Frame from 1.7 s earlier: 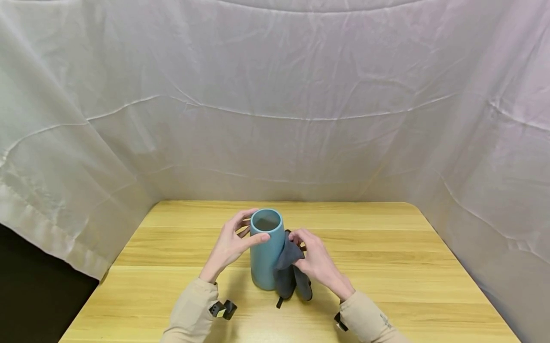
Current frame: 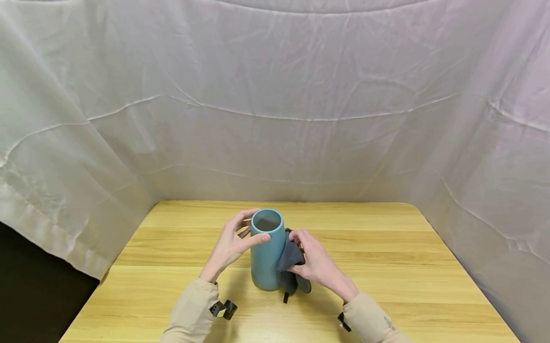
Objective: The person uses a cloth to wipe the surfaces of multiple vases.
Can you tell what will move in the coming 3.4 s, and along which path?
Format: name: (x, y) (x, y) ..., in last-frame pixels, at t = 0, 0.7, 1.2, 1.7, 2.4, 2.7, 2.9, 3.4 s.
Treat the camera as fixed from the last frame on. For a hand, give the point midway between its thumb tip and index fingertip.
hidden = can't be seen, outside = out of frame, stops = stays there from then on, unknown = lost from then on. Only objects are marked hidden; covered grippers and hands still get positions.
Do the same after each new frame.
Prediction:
dark gray cloth: (291, 262) (291, 261) (291, 261) (291, 249) (289, 245) (290, 256) stops
right hand: (289, 254) (294, 259) (289, 254) (289, 241) (288, 237) (291, 253) stops

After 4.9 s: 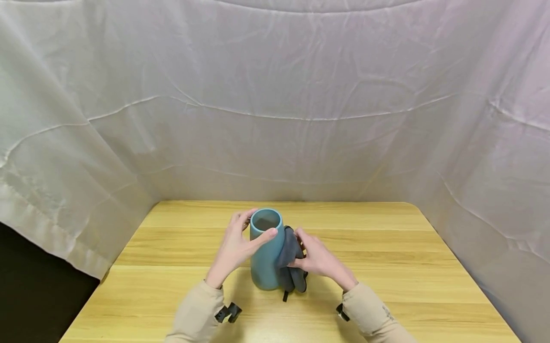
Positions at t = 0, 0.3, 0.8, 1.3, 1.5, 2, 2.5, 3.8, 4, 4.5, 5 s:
dark gray cloth: (290, 257) (291, 258) (290, 258) (292, 258) (292, 258) (291, 258) (289, 243) (288, 258) (289, 261) (289, 260) (287, 253)
right hand: (289, 254) (289, 254) (290, 254) (291, 254) (290, 254) (289, 252) (287, 234) (289, 250) (289, 253) (289, 250) (288, 235)

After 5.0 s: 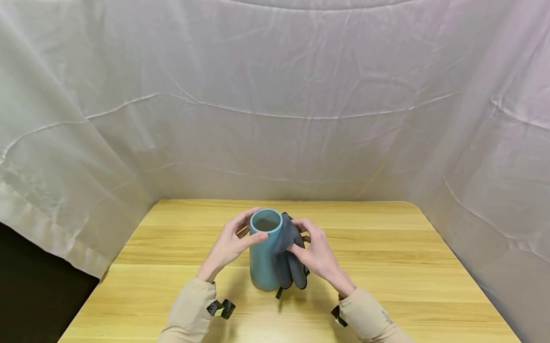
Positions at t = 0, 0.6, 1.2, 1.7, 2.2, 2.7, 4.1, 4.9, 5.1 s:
dark gray cloth: (288, 252) (287, 252) (288, 267) (288, 267) (285, 257) (285, 257) (287, 264) stops
right hand: (288, 234) (288, 234) (289, 253) (289, 252) (285, 237) (285, 236) (286, 243) (286, 240) (287, 246)

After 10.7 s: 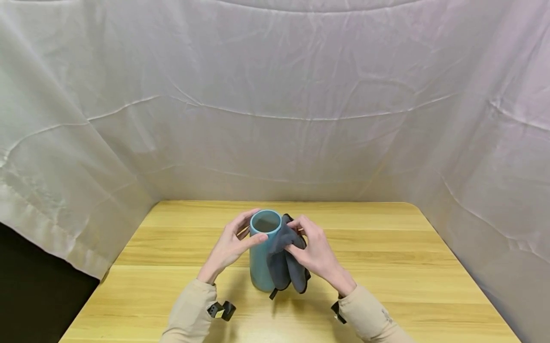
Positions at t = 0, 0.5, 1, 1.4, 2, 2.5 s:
dark gray cloth: (286, 255) (289, 268) (290, 268) (288, 264) (287, 258) hidden
right hand: (287, 236) (290, 252) (290, 252) (288, 245) (287, 238) unknown

